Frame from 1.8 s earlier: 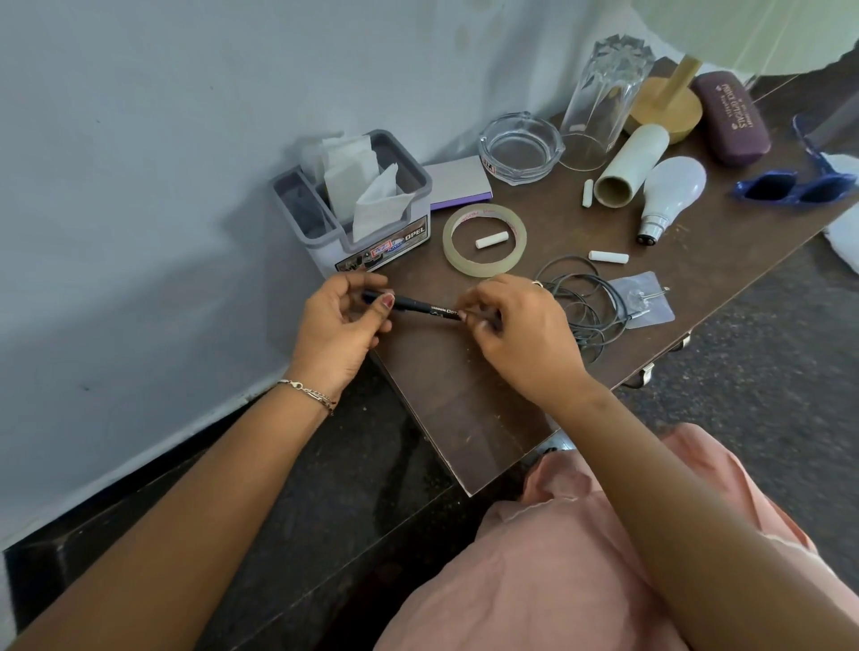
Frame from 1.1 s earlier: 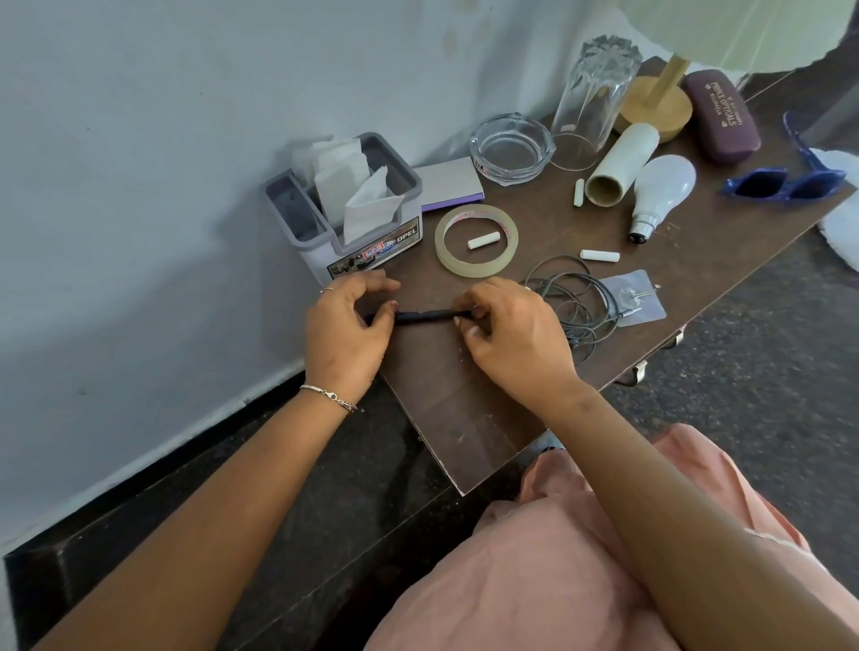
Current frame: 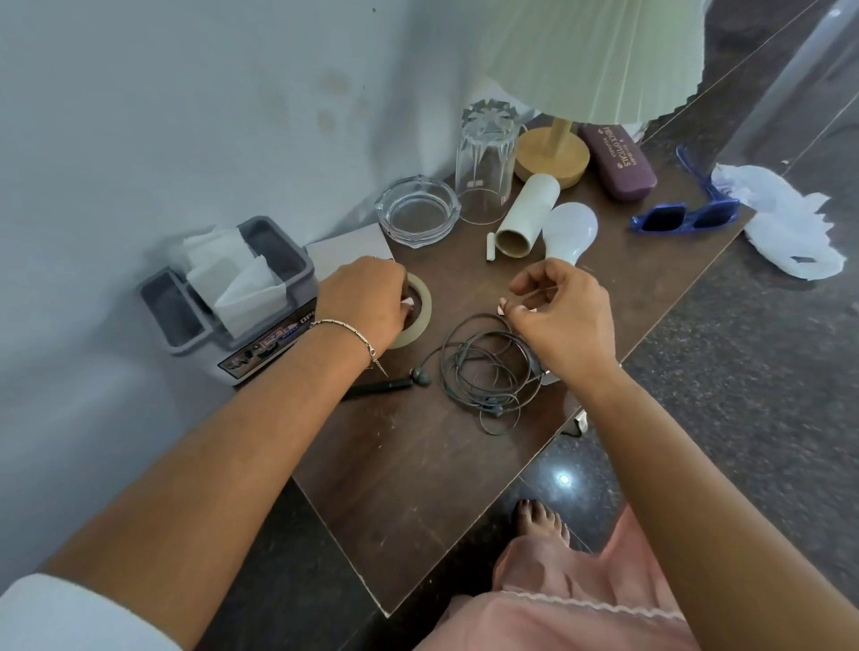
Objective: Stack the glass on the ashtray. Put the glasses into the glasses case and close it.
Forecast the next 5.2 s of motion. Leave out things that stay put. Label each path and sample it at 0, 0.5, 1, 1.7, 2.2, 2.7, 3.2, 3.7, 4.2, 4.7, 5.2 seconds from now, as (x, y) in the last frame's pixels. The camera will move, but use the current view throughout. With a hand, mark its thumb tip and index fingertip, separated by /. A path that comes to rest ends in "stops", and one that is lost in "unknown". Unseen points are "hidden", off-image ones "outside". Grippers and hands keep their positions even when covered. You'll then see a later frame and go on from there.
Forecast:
white chalk piece: (407, 301) (461, 264) (496, 290) stops
clear drinking glass: (486, 161) (486, 161) (486, 161) (490, 155) (460, 130) (433, 141) (423, 146) (412, 163) (413, 167) stops
left hand: (406, 295)/(400, 281) (464, 263)/(458, 255) (494, 235)/(480, 228) (506, 169)/(472, 107) (482, 125)/(414, 96) (440, 155)/(391, 133) (448, 203)/(402, 156) (434, 206)/(400, 169) (436, 204)/(399, 171) (565, 201)/(522, 149) (612, 172)/(611, 151)
right hand: (509, 302)/(514, 290) (521, 299)/(529, 286) (516, 292)/(524, 279) (496, 195)/(496, 180) (484, 181)/(484, 178) (468, 110)/(456, 143) (401, 146)/(446, 94) (390, 172)/(428, 109) (424, 194)/(462, 129) (619, 214)/(637, 188) (636, 172)/(676, 160)

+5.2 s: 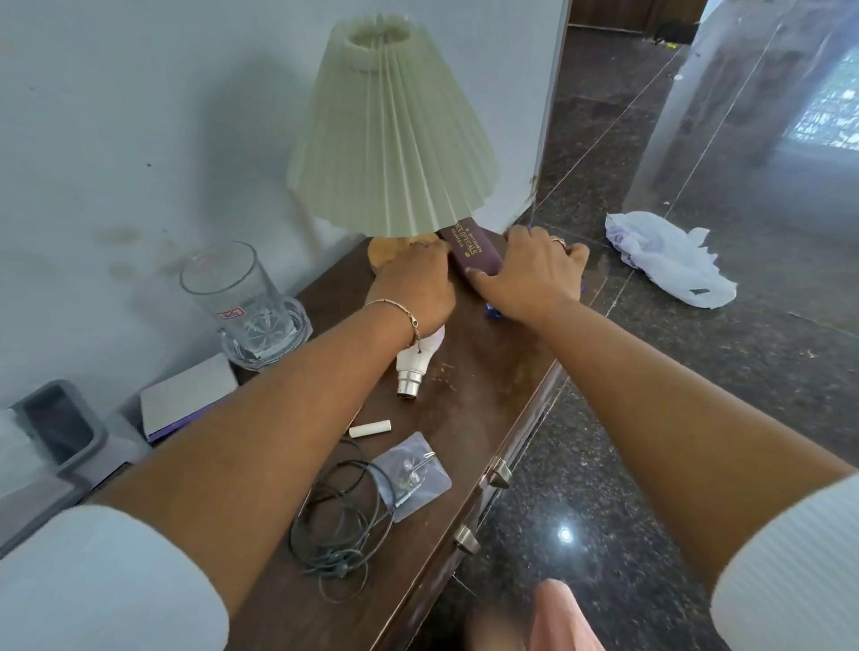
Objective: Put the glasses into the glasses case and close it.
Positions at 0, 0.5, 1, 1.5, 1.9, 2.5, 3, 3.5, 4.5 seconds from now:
maroon glasses case: (472, 247) (467, 244) (496, 251) (469, 326) (402, 386) (370, 425) (400, 401) (498, 408) (486, 362)
left hand: (444, 270)/(445, 248) (447, 260)/(445, 249) (459, 268)/(457, 254) (430, 300)/(452, 309) (381, 386)/(383, 357) (353, 443)/(349, 414) (316, 432)/(337, 401) (427, 444)/(397, 399) (435, 443)/(426, 406)
right hand: (472, 264)/(511, 246) (467, 262)/(488, 248) (492, 276)/(515, 271) (497, 361)/(505, 340) (377, 409)/(394, 374) (342, 452)/(382, 436) (402, 350)/(424, 370) (541, 362)/(544, 401) (535, 342)/(530, 377)

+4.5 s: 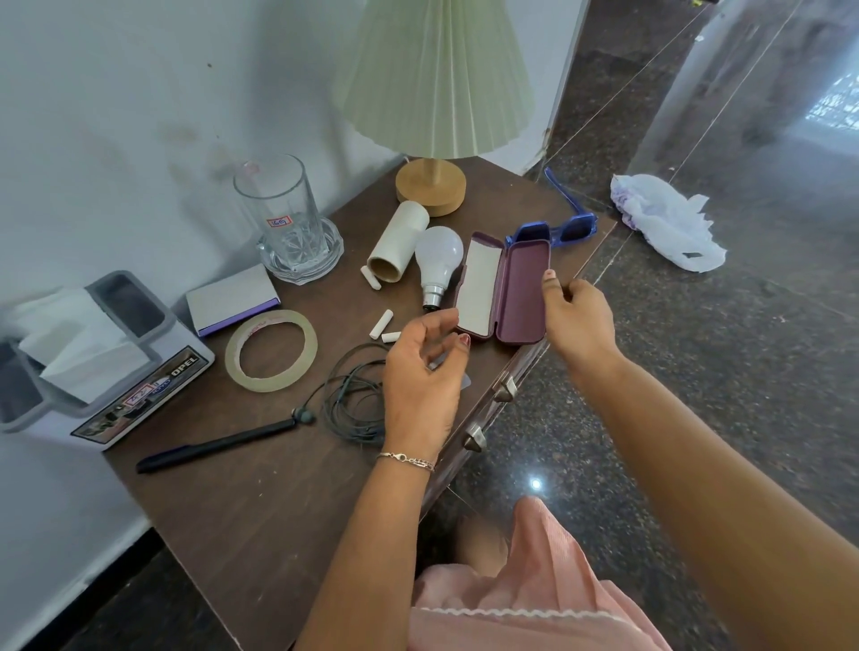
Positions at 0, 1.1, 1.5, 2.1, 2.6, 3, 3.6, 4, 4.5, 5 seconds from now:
blue sunglasses: (554, 231) (562, 228) (563, 226) (577, 202) (545, 230) (525, 242) (484, 280) (491, 285) stops
left hand: (465, 341)/(458, 311) (525, 229)/(520, 214) (523, 220)/(526, 215) (544, 191)/(548, 180) (515, 212)/(528, 185) (514, 247)/(520, 246) (486, 267)/(471, 258) (493, 277)/(474, 257) (494, 275)/(475, 264) (472, 273)/(461, 268)
right hand: (552, 268)/(544, 299) (572, 243)/(580, 213) (576, 235)/(586, 219) (567, 227)/(622, 176) (536, 252)/(532, 251) (530, 249)/(502, 272) (526, 292)/(555, 273) (533, 300)/(550, 273) (544, 289)/(557, 261) (548, 271)/(535, 262)

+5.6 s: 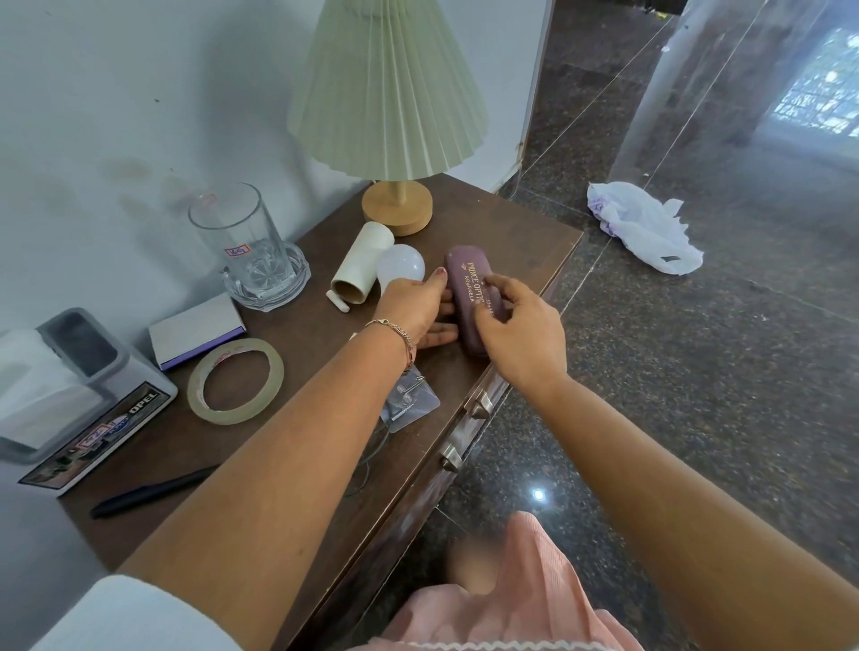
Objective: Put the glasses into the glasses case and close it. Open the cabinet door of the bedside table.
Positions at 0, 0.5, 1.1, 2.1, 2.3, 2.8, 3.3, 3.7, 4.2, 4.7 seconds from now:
maroon glasses case: (475, 298) (469, 290) (468, 292) (466, 247) (462, 241) (458, 248) stops
brown cabinet door: (494, 392) (494, 392) (494, 392) hidden hidden hidden (490, 398) (495, 393) (558, 320) (641, 334)
left hand: (445, 271)/(455, 297) (463, 297)/(455, 297) (460, 302)/(453, 301) (456, 273)/(459, 252) (453, 272)/(455, 253) (458, 329)/(458, 300) (482, 466)/(466, 392) (503, 476)/(468, 396) (530, 439)/(509, 420) (597, 453)/(591, 463)
right hand: (479, 302)/(484, 275) (472, 299)/(479, 268) (468, 301)/(480, 267) (460, 276)/(487, 248) (453, 268)/(481, 246) (489, 327)/(494, 310) (491, 414)/(480, 407) (477, 419)/(481, 400) (511, 393)/(515, 418) (586, 428)/(598, 344)

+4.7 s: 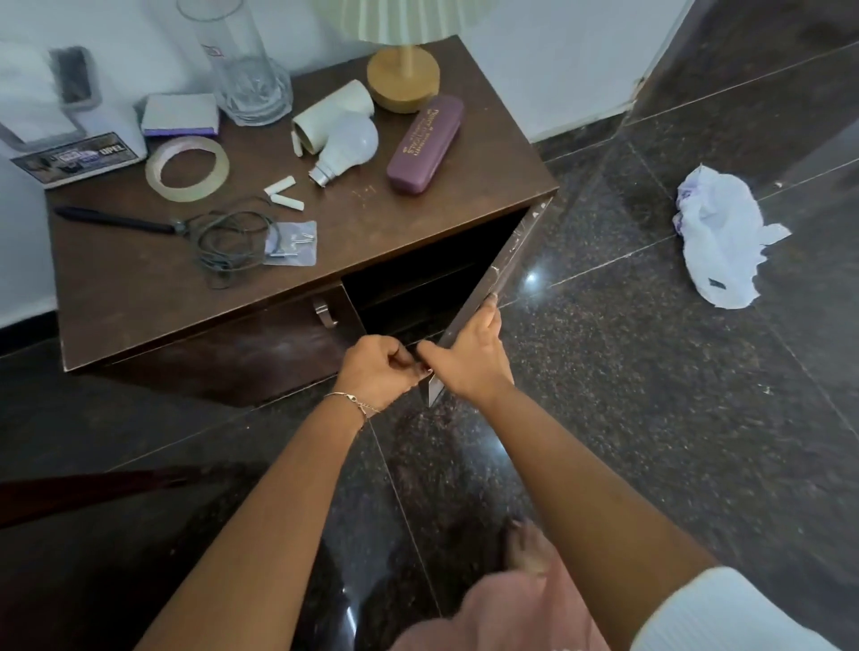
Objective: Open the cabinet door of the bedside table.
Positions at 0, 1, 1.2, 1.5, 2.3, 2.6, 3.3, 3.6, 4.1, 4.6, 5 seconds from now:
brown cabinet door: (494, 289) (569, 346) (578, 332) (580, 326) (531, 297) stops
brown cabinet door: (242, 352) (242, 352) (242, 352) (242, 352) (273, 368) (269, 376) (274, 435) (256, 451) (200, 494) (177, 487) (191, 472)
left hand: (425, 372)/(414, 375) (638, 398)/(621, 383) (676, 380)/(656, 373) (679, 376)/(663, 373) (274, 342)/(258, 308) (256, 346)/(232, 316) (229, 403)/(206, 399) (206, 436)/(144, 409) (127, 495)/(92, 443) (104, 502)/(72, 442) (111, 481)/(71, 470)
right hand: (420, 345)/(493, 293) (600, 349)/(585, 283) (627, 341)/(601, 283) (639, 335)/(607, 278) (328, 324)/(328, 296) (327, 318)/(326, 304) (294, 440)/(310, 434) (262, 502)/(243, 465) (106, 600)/(152, 480) (55, 617)/(132, 485) (116, 517)/(139, 481)

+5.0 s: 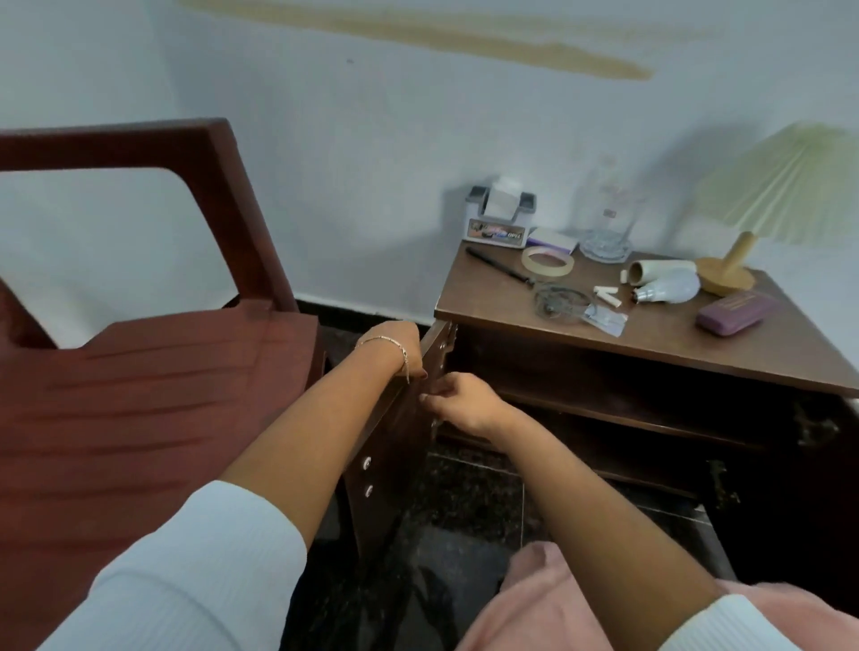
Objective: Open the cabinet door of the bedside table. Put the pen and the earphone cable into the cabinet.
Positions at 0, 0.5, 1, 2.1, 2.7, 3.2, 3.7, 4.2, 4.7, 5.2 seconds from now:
black pen: (497, 263) (497, 263) (497, 263) (497, 253) (494, 290) (487, 345) (498, 377) (490, 351) (487, 348) (495, 352)
grey earphone cable: (561, 303) (561, 303) (558, 299) (549, 285) (580, 265) (587, 259) (584, 283) (588, 378) (588, 379) (574, 380)
brown cabinet door: (400, 443) (365, 441) stops
left hand: (427, 376)/(409, 357) (510, 319)/(503, 293) (511, 276)/(529, 259) (499, 250)/(504, 240) (471, 284)/(460, 282) (457, 349)/(456, 346) (474, 388)/(476, 389) (480, 355)/(481, 361) (475, 352)/(479, 364) (507, 379)/(510, 391)
right hand: (417, 398)/(427, 394) (557, 329)/(564, 314) (552, 304)/(574, 280) (570, 290)/(555, 275) (611, 260)/(607, 247) (616, 254)/(623, 245) (604, 283)/(611, 275) (609, 377)/(611, 370) (607, 381)/(609, 374) (591, 381)/(595, 374)

